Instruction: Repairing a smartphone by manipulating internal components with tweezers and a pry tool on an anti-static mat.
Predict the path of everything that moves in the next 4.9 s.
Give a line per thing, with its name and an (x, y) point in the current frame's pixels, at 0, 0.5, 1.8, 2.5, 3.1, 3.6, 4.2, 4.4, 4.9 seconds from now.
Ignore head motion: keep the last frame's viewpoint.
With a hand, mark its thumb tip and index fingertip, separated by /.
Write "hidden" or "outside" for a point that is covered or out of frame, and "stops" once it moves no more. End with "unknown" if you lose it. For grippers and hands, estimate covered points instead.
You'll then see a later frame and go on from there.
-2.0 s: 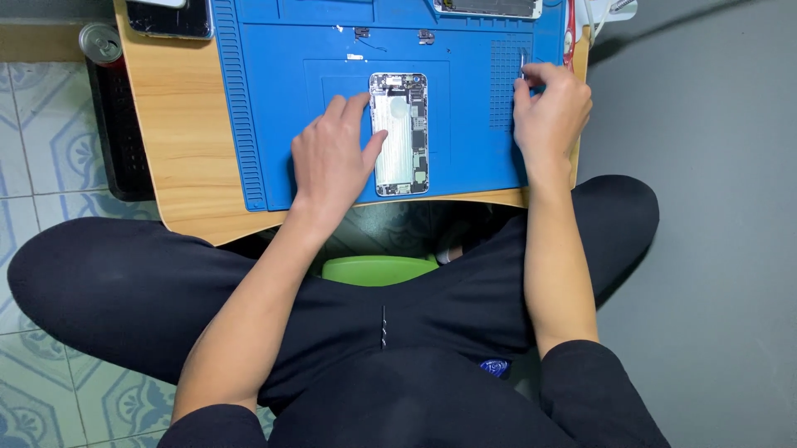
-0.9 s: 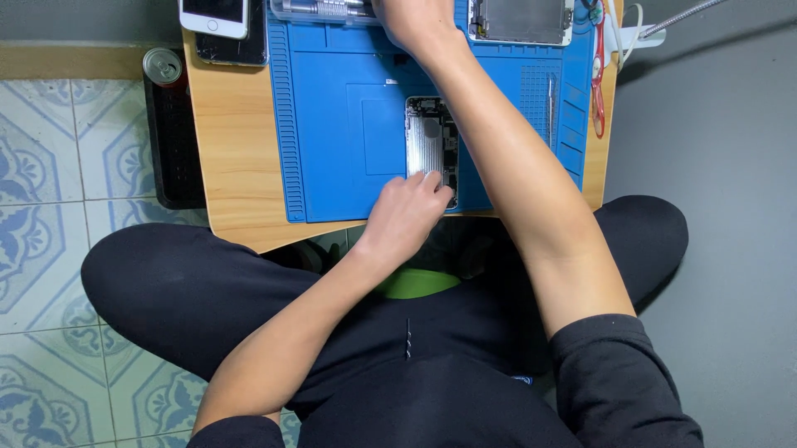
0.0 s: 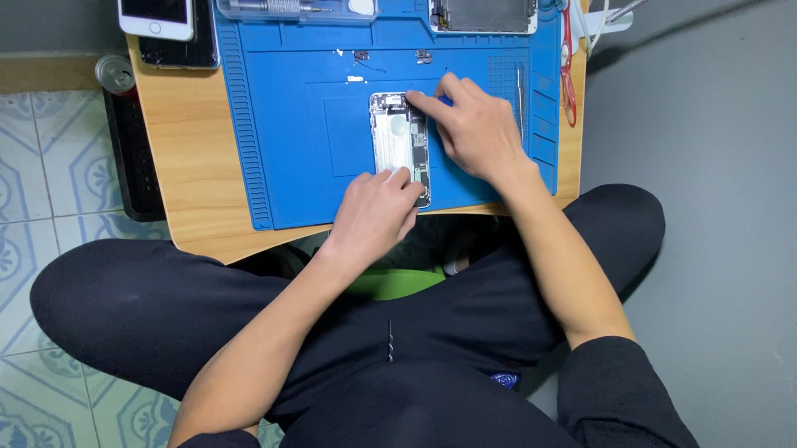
opened smartphone chassis: (400, 148) (406, 142) (372, 121) (339, 108) (354, 99) (356, 101) (355, 100) (355, 101) (362, 103)
small blue screwdriver: (445, 100) (446, 91) hidden (434, 120) (411, 111) (404, 112) (403, 111) (403, 111) hidden
left hand: (411, 201)/(410, 197) (422, 176)/(413, 195) (395, 170)/(379, 91) (376, 126)/(372, 102) (378, 121)/(376, 123) (379, 121)/(376, 122) (380, 121)/(375, 120) (380, 122)/(374, 121) (380, 125)/(376, 136)
right hand: (440, 108)/(413, 90) (434, 109)/(414, 84) (432, 115)/(431, 112) (426, 125)/(434, 104) (406, 119)/(425, 105) (400, 120)/(413, 104) (400, 119)/(411, 105) (400, 119)/(410, 103) (386, 116)/(389, 113)

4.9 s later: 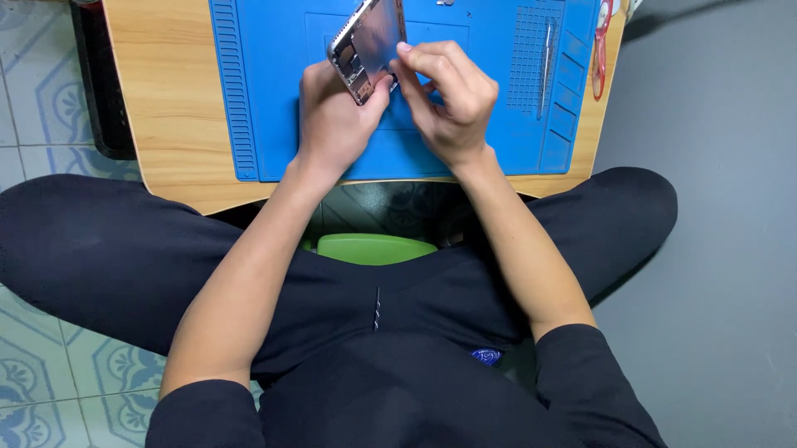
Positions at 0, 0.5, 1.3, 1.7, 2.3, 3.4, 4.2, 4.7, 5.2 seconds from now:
opened smartphone chassis: (369, 45) (374, 45) (366, 45) (365, 44) (364, 40) (316, 111) (399, 119) (406, 108) (408, 109)
small blue screwdriver: hidden hidden hidden (407, 56) (418, 52) (496, 46) (480, 52) (486, 51) (457, 69)
left hand: (388, 74)/(382, 87) (389, 73)/(382, 88) (388, 72)/(382, 88) (387, 72)/(382, 78) (388, 70)/(377, 69) (277, 94)/(282, 67) (367, 137)/(364, 96) (374, 130)/(365, 133) (400, 104)/(398, 89)
right hand: (397, 62)/(400, 58) (402, 56)/(401, 43) (406, 59)/(401, 40) (405, 59)/(403, 39) (417, 60)/(416, 29) (507, 40)/(515, 31) (492, 44)/(499, 38) (495, 44)/(502, 39) (467, 62)/(465, 61)

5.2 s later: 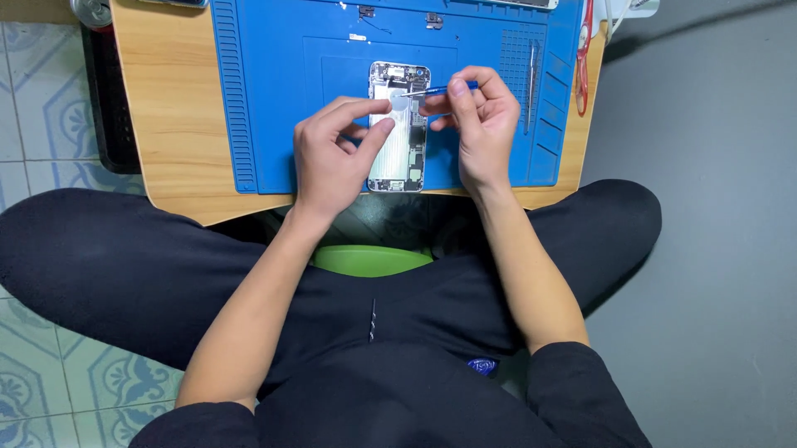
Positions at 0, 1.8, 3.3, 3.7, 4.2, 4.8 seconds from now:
metal tweezers: (530, 85) (530, 85) (495, 87) (484, 121) (462, 146) (455, 149)
left hand: (390, 121)/(388, 107) (389, 121)/(390, 124) (398, 125)/(393, 127) (396, 127)/(393, 129) stops
right hand: (453, 82)/(451, 81) outside (454, 108)/(444, 100) (439, 131)/(440, 122) (422, 147)/(420, 144) (418, 147)/(418, 146)

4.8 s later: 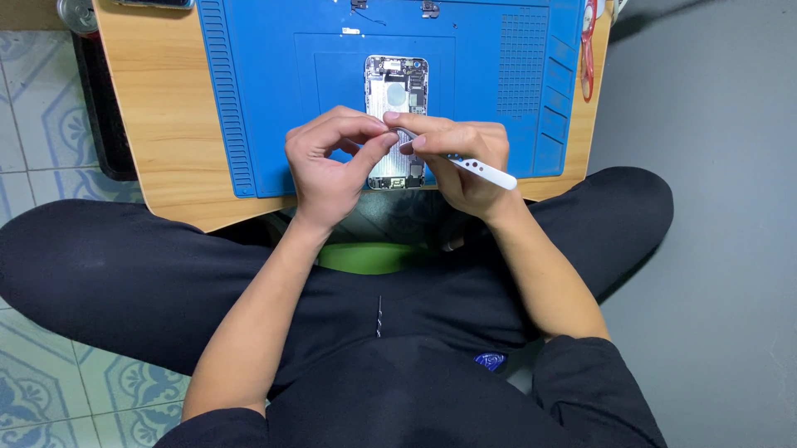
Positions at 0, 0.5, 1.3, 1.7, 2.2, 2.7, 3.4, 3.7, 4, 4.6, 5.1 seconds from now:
metal tweezers: (455, 158) (453, 124) (344, 32) (343, 33) (369, 36) (346, 42) stops
left hand: (393, 130)/(386, 132) (395, 126)/(382, 106) (397, 151)/(379, 119) stops
right hand: (417, 148)/(418, 146) (414, 122)/(416, 118) (324, 34)/(319, 28) (322, 36)/(320, 27) (342, 38)/(337, 32) (324, 45)/(322, 37) (324, 48)/(321, 39) (325, 44)/(320, 37) (326, 46)/(322, 38) (326, 41)/(323, 33) (326, 41)/(323, 30)

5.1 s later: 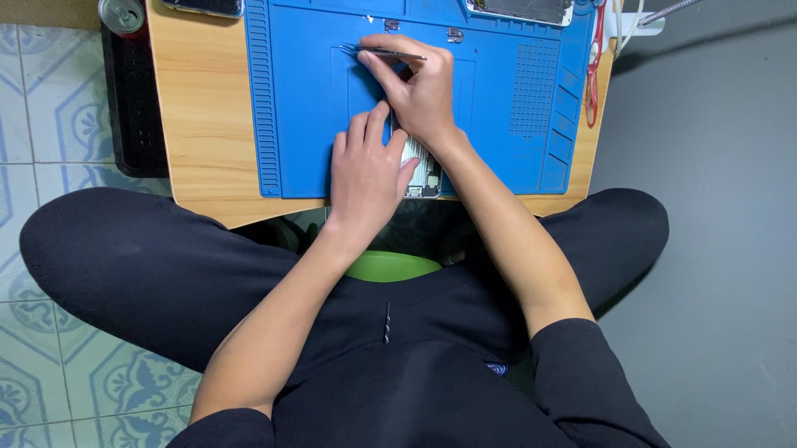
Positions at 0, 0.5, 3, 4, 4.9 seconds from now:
metal tweezers: (385, 52) (496, 74) hidden (553, 79) (553, 79)
small blue screwdriver: hidden hidden hidden (463, 63) (448, 69)
left hand: (416, 158)/(401, 134) (388, 140)/(395, 117) (414, 134)/(420, 95) (404, 119)/(424, 87) (404, 119)/(425, 86)
right hand: (363, 54)/(361, 44) (467, 73)/(477, 48) outside (449, 73)/(478, 45) (437, 77)/(461, 52)

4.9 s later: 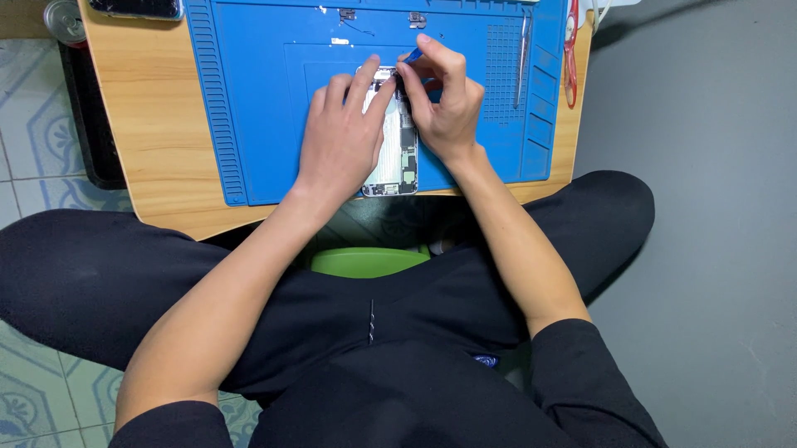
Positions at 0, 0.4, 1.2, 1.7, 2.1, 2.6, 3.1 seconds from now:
right hand: (401, 67)/(421, 40) (397, 61)/(404, 53) (403, 58)/(397, 41) (411, 56)/(404, 38) (405, 60)/(399, 39) (408, 57)/(407, 29) (405, 57)/(407, 33)

